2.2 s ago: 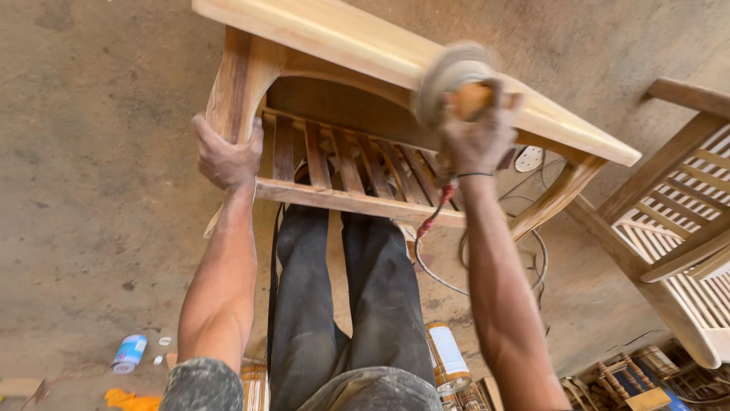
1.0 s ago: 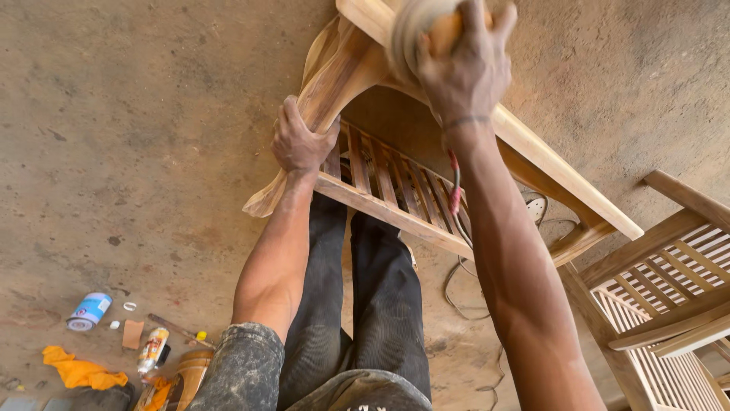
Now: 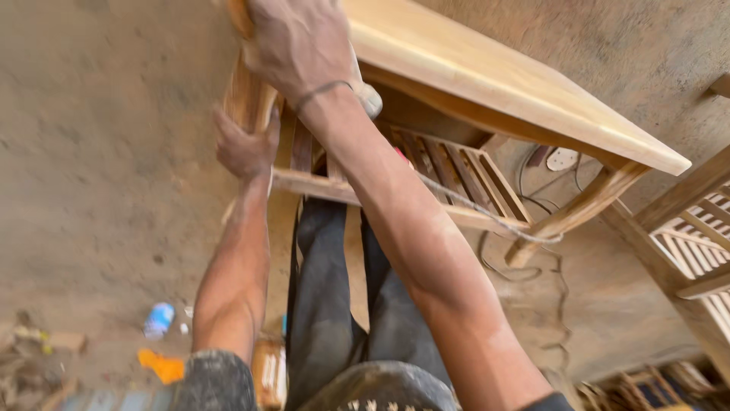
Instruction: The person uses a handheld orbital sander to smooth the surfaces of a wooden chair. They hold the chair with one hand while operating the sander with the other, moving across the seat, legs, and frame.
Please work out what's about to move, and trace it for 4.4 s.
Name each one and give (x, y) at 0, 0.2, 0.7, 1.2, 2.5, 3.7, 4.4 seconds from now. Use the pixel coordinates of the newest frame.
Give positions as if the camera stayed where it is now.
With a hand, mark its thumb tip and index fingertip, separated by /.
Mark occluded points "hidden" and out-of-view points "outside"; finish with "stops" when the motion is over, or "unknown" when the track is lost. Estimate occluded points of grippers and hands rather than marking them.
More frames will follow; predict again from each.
wooden table with slatted shelf: (428, 108) (417, 105) (395, 108) (399, 104) (395, 107) (431, 124) (425, 122)
orange orbital sander: (257, 23) (305, 16) (498, 79) (529, 100) (540, 119) (635, 184) (597, 164)
left hand: (277, 111)/(213, 108) (269, 110)/(198, 103) (265, 112)/(194, 107) (273, 112)/(208, 106) (246, 115)/(181, 105) (379, 20)/(380, 12) (378, 12)/(378, 6)
right hand: (252, 17)/outside (311, 35)/outside (480, 77)/(517, 58) (517, 97)/(555, 90) (522, 113)/(560, 107) (631, 174)/(672, 182) (580, 163)/(610, 163)

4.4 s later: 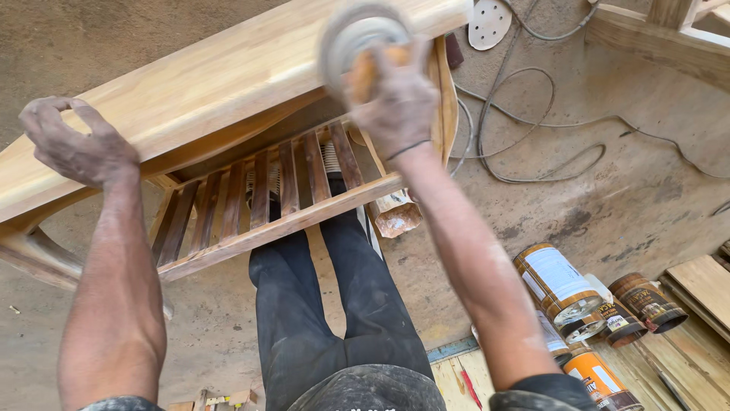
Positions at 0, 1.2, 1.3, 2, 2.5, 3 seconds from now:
wooden table with slatted shelf: (245, 131) (241, 126) (241, 128) (233, 120) (237, 116) (241, 117)
orange orbital sander: (367, 63) (397, 34) (359, 40) outside outside outside
left hand: (71, 110)/(71, 103) (90, 99)/(112, 108) (97, 98)/(113, 106) (118, 115)/(135, 123) (110, 125)/(125, 129) (101, 116)/(120, 124)
right hand: (354, 74)/(372, 52) (387, 45)/(408, 11) (348, 55)/(365, 17) outside outside outside

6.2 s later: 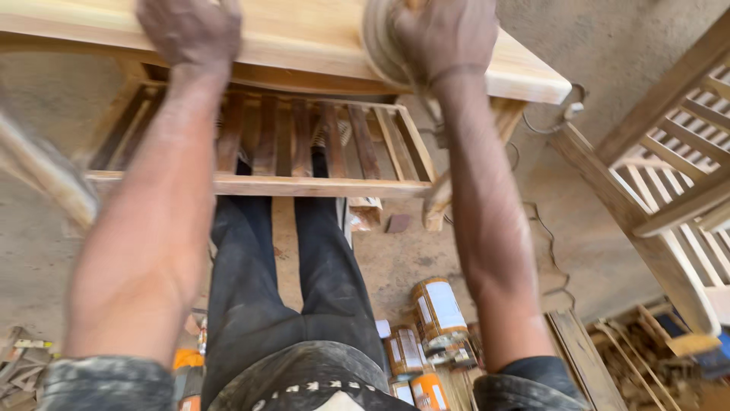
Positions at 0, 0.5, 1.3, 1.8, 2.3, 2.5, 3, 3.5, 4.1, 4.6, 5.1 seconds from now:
wooden table with slatted shelf: hidden hidden (231, 79) (226, 89) (207, 83) (209, 70) (200, 53) (200, 71) (172, 70) (165, 67) (155, 65)
orange orbital sander: (399, 34) (390, 86) (347, 16) (307, 15) outside (272, 45) outside outside outside outside outside
right hand: (410, 17)/(429, 4) (376, 86)/(402, 62) (344, 27)/outside (306, 28)/outside outside (269, 49)/(278, 7) outside outside outside (125, 0)/outside outside

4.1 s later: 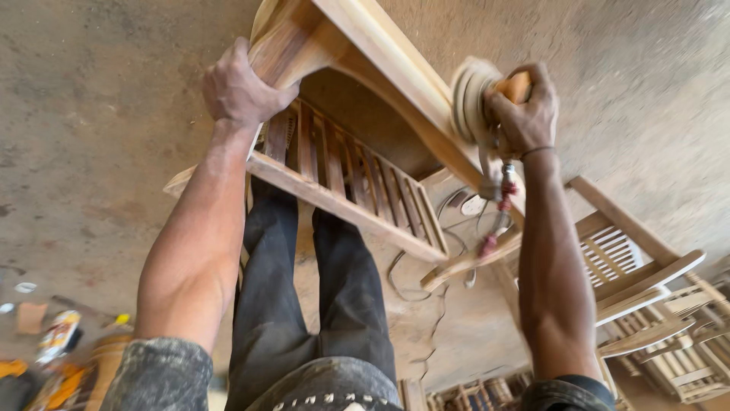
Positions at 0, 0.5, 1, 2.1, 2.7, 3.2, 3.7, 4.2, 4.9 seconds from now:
wooden table with slatted shelf: (365, 126) (366, 123) (362, 119) (352, 106) (344, 94) (355, 96) (347, 99) (341, 85) (343, 85)
orange orbital sander: (488, 100) (453, 104) (462, 52) outside outside outside outside outside outside
left hand: (293, 79)/(250, 42) (298, 69)/(254, 33) (303, 80)/(258, 36) (315, 71)/(271, 30) (321, 63)/(273, 23) (320, 68)/(274, 18) (324, 60)/(283, 27) (324, 45)/(298, 19) (319, 42)/(295, 24)
right hand: (490, 97)/(509, 76) (435, 114)/(462, 92) (459, 36)/(471, 10) outside outside outside outside outside outside

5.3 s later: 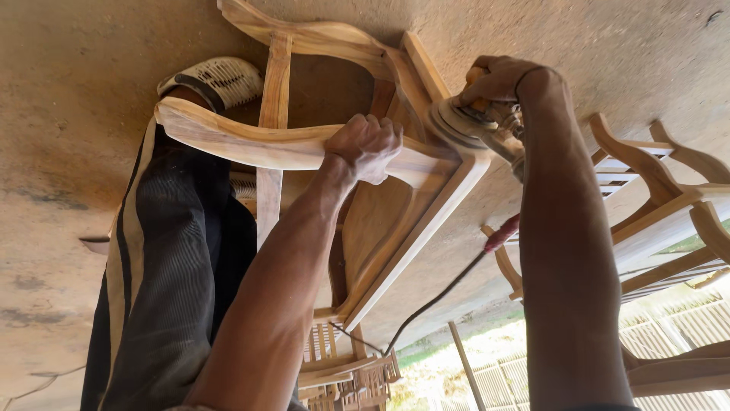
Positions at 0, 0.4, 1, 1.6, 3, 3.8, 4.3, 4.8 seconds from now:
wooden table with slatted shelf: (365, 188) (363, 188) (363, 189) (349, 182) (346, 191) (332, 193) (326, 203) (327, 193)
orange orbital sander: (473, 116) (477, 128) (491, 144) (456, 207) (451, 131) (454, 195) (407, 212) (362, 262)
left hand: (373, 159)/(374, 138) (376, 158)/(372, 139) (376, 159)/(371, 132) (370, 155)/(364, 127) (357, 169)/(355, 137) (339, 162)/(335, 121) (324, 153)/(326, 120) (305, 144)/(302, 107)
right hand: (456, 106)/(469, 79) (461, 120)/(473, 93) (485, 142)/(499, 105) (439, 209)/(472, 207) (446, 122)/(465, 98) (459, 192)/(471, 180) (387, 216)/(415, 218) (360, 256)/(376, 265)

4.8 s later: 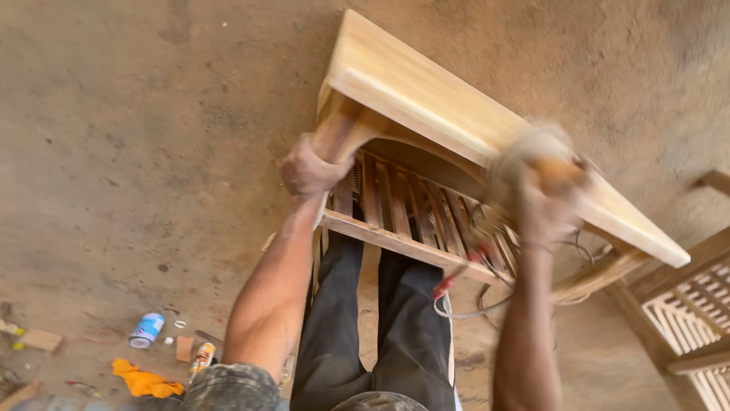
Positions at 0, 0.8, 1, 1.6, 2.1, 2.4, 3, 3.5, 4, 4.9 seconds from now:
wooden table with slatted shelf: (428, 154) (428, 164) (416, 167) (455, 183) (455, 183) (455, 183) (454, 180) (451, 185) (438, 178) (443, 184)
orange orbital sander: (536, 171) (621, 258) (626, 278) (593, 272) (565, 267) (582, 256) (586, 260) (562, 247) (526, 227) (551, 245)
left hand: (348, 155)/(316, 141) (281, 141)/(243, 121) (283, 140)/(214, 124) outside/(470, 386) (344, 210)/(331, 195) (250, 153)/(195, 115) (289, 138)/(269, 156) (293, 144)/(273, 149) (284, 153)/(240, 121) (274, 154)/(246, 144)
right hand: (521, 169)/(565, 154) (615, 254)/(650, 260) (632, 282)/(657, 289) outside (544, 279)/(568, 272) (569, 255)/(598, 255) (578, 255)/(608, 256) (551, 242)/(582, 241) (515, 225)/(544, 220) (537, 240)/(568, 240)

